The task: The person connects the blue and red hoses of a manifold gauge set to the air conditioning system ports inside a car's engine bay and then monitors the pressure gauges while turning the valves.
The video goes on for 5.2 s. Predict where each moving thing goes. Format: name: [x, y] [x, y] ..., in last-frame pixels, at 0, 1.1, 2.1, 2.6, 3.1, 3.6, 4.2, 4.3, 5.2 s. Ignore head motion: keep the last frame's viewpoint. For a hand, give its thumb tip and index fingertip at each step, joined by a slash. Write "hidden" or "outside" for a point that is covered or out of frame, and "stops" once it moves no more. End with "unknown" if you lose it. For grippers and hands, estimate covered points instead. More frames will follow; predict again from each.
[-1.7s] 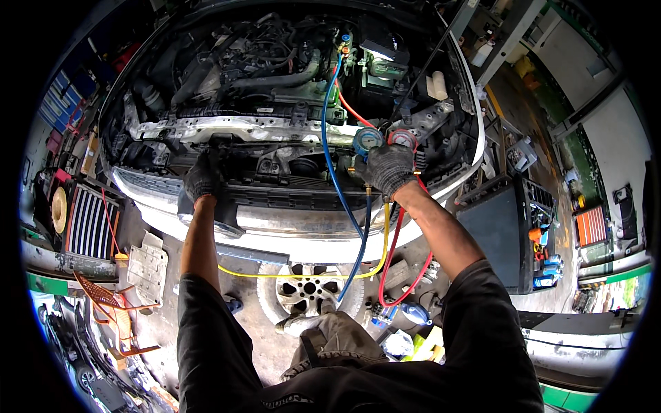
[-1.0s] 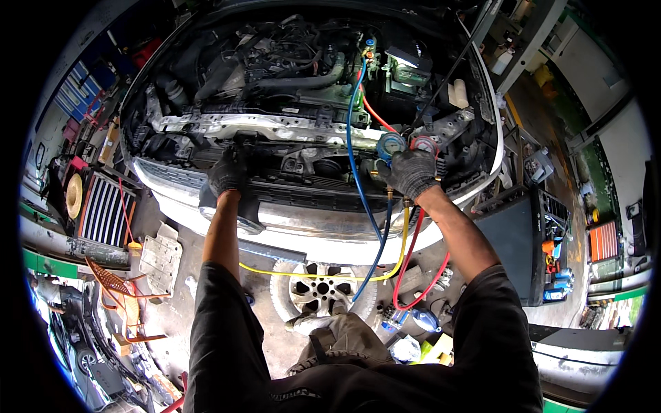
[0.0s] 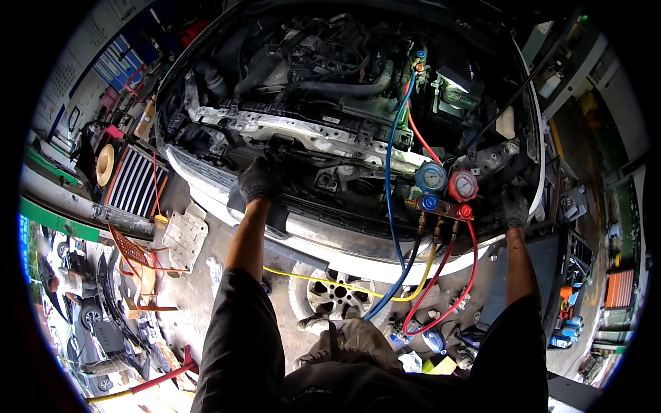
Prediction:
left hand: [275, 159]/[266, 166] [274, 162]/[264, 166] [269, 161]/[263, 150] [266, 163]/[260, 153] [270, 162]/[263, 164] stops

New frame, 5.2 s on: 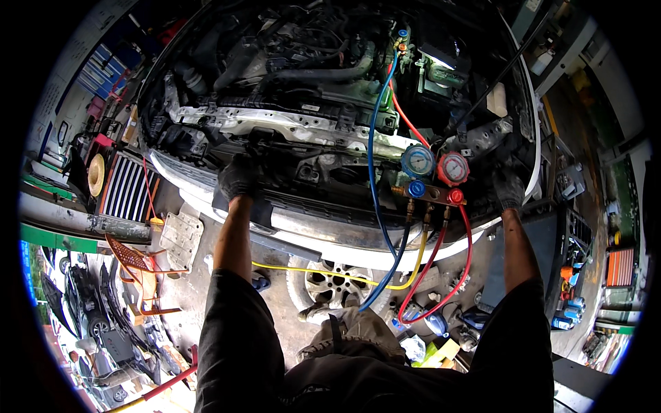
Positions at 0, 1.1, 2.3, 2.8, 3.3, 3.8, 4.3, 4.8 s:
right hand: [496, 171]/[502, 167] [497, 169]/[502, 168] [496, 171]/[500, 168] [496, 170]/[500, 167] [495, 173]/[499, 166] [495, 171]/[500, 167] [492, 179]/[498, 170] [486, 181]/[491, 170]

